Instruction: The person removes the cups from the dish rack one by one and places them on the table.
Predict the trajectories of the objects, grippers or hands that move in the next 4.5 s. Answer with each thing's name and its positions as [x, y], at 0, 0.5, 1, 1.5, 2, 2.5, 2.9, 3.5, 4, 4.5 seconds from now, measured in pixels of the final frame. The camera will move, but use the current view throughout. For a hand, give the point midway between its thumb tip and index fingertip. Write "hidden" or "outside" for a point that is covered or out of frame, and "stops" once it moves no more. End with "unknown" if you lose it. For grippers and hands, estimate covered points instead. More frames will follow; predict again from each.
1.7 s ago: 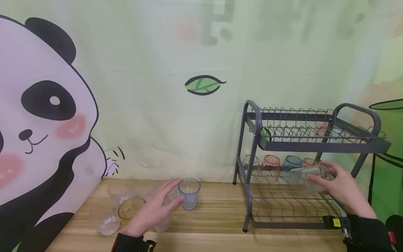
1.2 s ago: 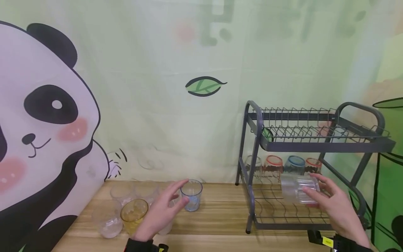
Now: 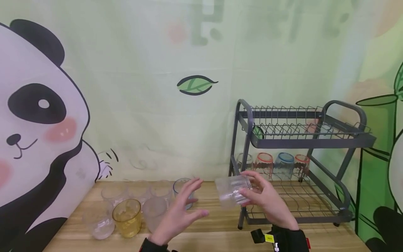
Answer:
clear faceted cup: [233, 190] [219, 194] [218, 195] [212, 200] [195, 209] [184, 207] [184, 212] [183, 217] stops
left hand: [204, 191] [205, 190] [205, 191] [201, 195] [191, 201] [183, 199] [186, 202] stops
right hand: [236, 177] [222, 180] [221, 182] [229, 182] [249, 172] [248, 162] [245, 157] [241, 154] [239, 154] [235, 154]

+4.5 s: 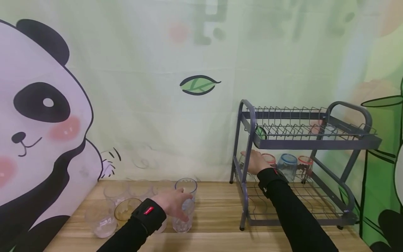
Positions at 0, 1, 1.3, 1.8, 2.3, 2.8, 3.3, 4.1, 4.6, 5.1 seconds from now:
clear smooth cup: [247, 165] [248, 166] [250, 165] [259, 167] [273, 168] [282, 179] [260, 186] [227, 190] [221, 191] [212, 198]
left hand: [189, 203] [191, 202] [191, 201] [194, 192] [194, 183] [187, 179] [201, 185] [208, 188] [206, 186] [199, 192]
right hand: [237, 155] [238, 157] [241, 158] [252, 158] [272, 158] [283, 169] [264, 175] [233, 178] [227, 178] [229, 175]

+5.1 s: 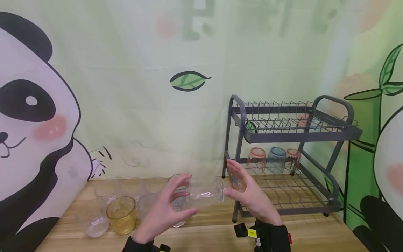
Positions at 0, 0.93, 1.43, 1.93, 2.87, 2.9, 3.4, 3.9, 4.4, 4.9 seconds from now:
clear smooth cup: [205, 193] [153, 222] [122, 235] [96, 234] [87, 240] [87, 241] [85, 241] stops
left hand: [192, 187] [149, 213] [121, 222] [101, 226] [101, 225] [102, 225] [101, 225] [97, 223] [103, 204] [131, 195]
right hand: [221, 170] [245, 149] [242, 147] [245, 147] [241, 153] [242, 153] [244, 153] [246, 155] [249, 149] [261, 149]

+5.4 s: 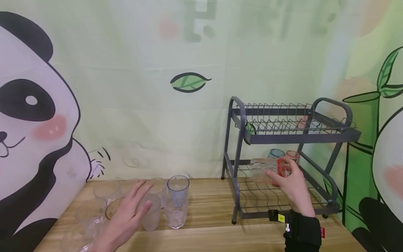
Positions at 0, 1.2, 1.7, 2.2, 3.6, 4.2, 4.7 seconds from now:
red-rimmed translucent cup: [268, 169] [227, 187] [215, 190] [209, 193] [138, 243] [119, 242] [118, 241]
left hand: [155, 187] [204, 187] [202, 185] [199, 189] [140, 233] [131, 230] [132, 227]
right hand: [265, 158] [231, 173] [219, 176] [215, 178] [256, 151] [261, 150] [264, 152]

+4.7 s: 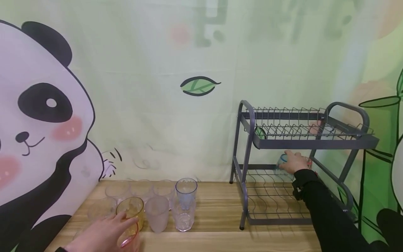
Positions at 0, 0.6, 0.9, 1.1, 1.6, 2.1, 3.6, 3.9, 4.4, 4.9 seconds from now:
blue translucent cup: [285, 167] [283, 167] [283, 167] [283, 168] [283, 170] [284, 167] [241, 187] [238, 188] [237, 189] [232, 192]
left hand: [141, 227] [142, 224] [143, 220] [143, 218] [147, 199] [175, 185] [227, 184] [224, 183] [226, 186] [221, 189]
right hand: [273, 156] [272, 154] [272, 154] [271, 156] [271, 157] [280, 153] [248, 171] [244, 172] [244, 175] [258, 172]

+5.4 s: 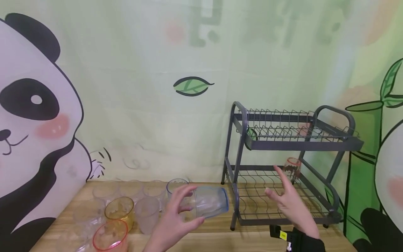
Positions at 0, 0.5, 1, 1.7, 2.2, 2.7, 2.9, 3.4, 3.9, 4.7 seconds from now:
blue translucent cup: [210, 202] [183, 211] [160, 228] [152, 237] [147, 240] [145, 238] stops
left hand: [199, 196] [178, 204] [161, 219] [157, 226] [157, 230] [155, 230] [155, 229] [156, 229] [156, 229] [173, 213]
right hand: [262, 171] [270, 175] [273, 166] [274, 163] [279, 164] unknown

